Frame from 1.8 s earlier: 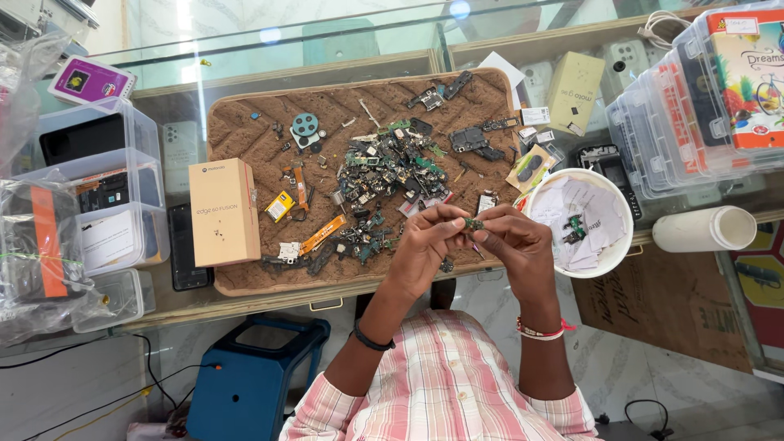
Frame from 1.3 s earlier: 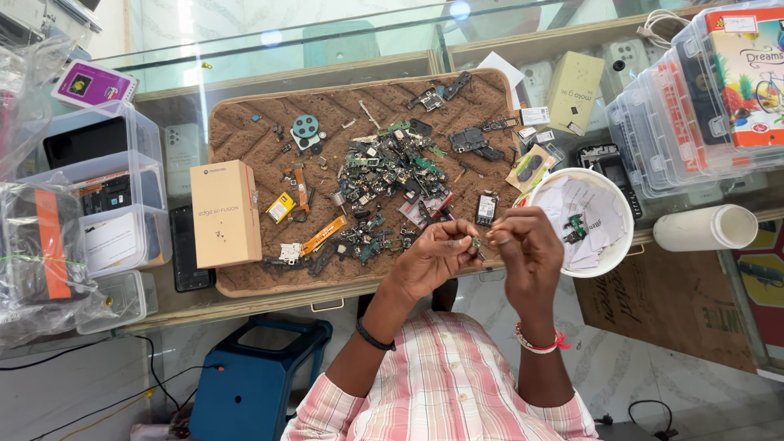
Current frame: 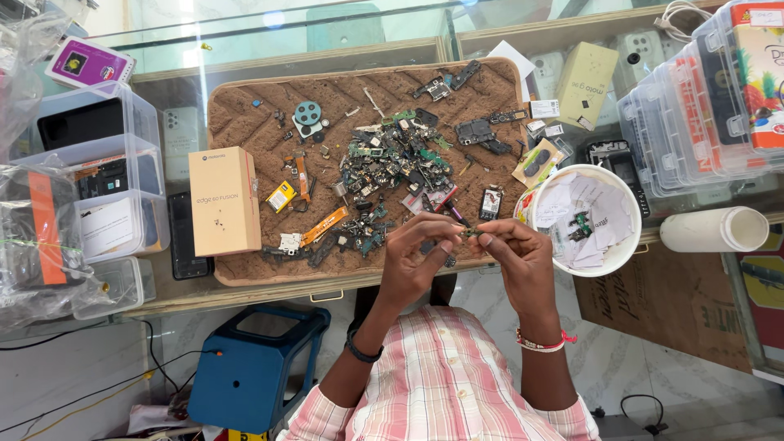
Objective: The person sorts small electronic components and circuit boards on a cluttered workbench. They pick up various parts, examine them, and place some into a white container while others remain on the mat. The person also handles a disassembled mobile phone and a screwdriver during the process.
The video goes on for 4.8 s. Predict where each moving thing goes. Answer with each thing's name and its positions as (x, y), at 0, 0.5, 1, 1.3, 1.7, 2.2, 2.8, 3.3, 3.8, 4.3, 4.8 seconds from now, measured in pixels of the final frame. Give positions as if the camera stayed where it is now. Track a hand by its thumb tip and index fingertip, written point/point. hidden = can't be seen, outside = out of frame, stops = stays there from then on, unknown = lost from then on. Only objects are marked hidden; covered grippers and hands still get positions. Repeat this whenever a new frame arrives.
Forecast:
small green circuit board: (469, 233) (448, 235) (418, 248) (395, 252) (347, 250) (338, 246) (409, 241) (426, 216) (437, 185) (462, 199) (489, 237)
left hand: (452, 241)/(458, 230) (434, 244)/(436, 231) (410, 252)/(411, 243) (384, 260)/(386, 252) (331, 258)/(329, 249) (327, 251)/(328, 238) (399, 246)/(403, 235) (419, 219)/(424, 210) (426, 187)/(428, 179) (453, 200)/(455, 191) (477, 231)/(482, 222)
right hand: (486, 237)/(480, 229) (467, 237)/(465, 233) (423, 251)/(421, 241) (405, 256)/(401, 250) (361, 249)/(354, 238) (353, 256)/(345, 247) (416, 249)/(416, 250) (439, 227)/(439, 215) (500, 236)/(502, 235) (503, 231)/(522, 208) (487, 244)/(484, 229)

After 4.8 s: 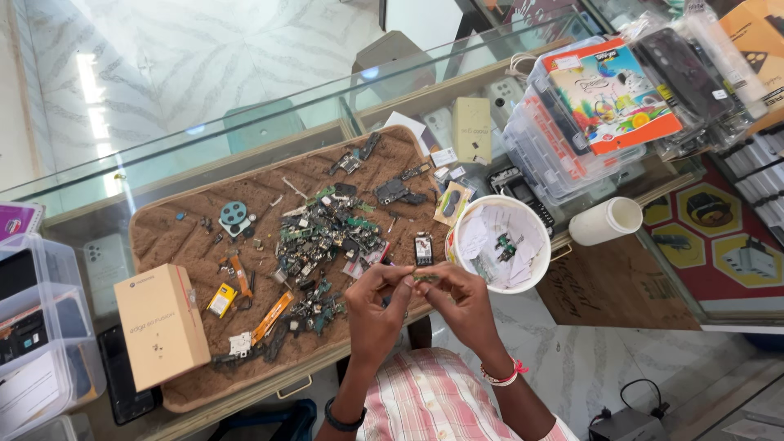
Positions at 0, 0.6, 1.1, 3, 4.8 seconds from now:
small green circuit board: (423, 279) (409, 275) (410, 277) (365, 285) (376, 256)
left hand: (409, 278)/(411, 268) (400, 280)/(403, 267) (400, 282)/(401, 267) (357, 294)/(354, 286) (363, 262)/(363, 253)

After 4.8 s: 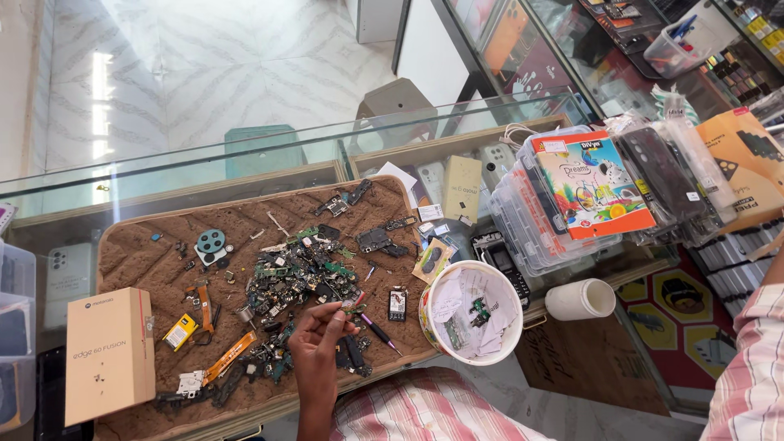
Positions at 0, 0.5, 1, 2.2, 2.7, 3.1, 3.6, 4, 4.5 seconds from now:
small green circuit board: (353, 309) (329, 309) (373, 220) (325, 275) (333, 269) (303, 330) (298, 344) (306, 346) (314, 332)
clear plastic spray bottle: hidden (757, 73) (719, 27) hidden hidden (581, 114) (599, 139) (672, 120) (744, 71)
green and white toothbrush: hidden hidden hidden hidden hidden (629, 117) (629, 141) (709, 116) outside
left hand: (338, 314)/(340, 304) (322, 312)/(322, 303) (361, 231)/(361, 225) (315, 279)/(313, 275) (325, 277)/(322, 270) (292, 333)/(291, 324) (287, 348)/(285, 339) (294, 348)/(292, 338) (301, 334)/(299, 325)

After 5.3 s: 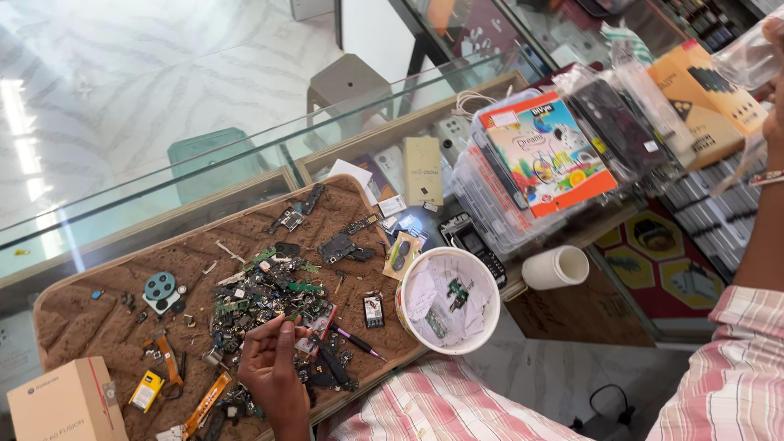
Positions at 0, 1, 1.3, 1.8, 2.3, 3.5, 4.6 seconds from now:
small green circuit board: (298, 321) (312, 362) (273, 399) (268, 407) (297, 372) (517, 363) (440, 419)
clear plastic spray bottle: (747, 55) (643, 226) (619, 201) (611, 205) (604, 215) (659, 375) (665, 400)
green and white toothbrush: hidden (671, 229) (615, 209) (629, 244) (677, 195) (660, 358) (670, 385)
left hand: (286, 325)/(284, 317) (298, 365)/(295, 357) (261, 405)/(257, 397) (256, 415)/(252, 407) (286, 378)/(284, 369) (510, 361)/(507, 358) (450, 396)/(450, 403)
right hand: (747, 41)/(765, 29) (616, 222)/(680, 228) (573, 207)/(635, 208) (588, 239)/(613, 231) (640, 195)/(662, 194) (661, 373)/(681, 376) (684, 403)/(690, 394)

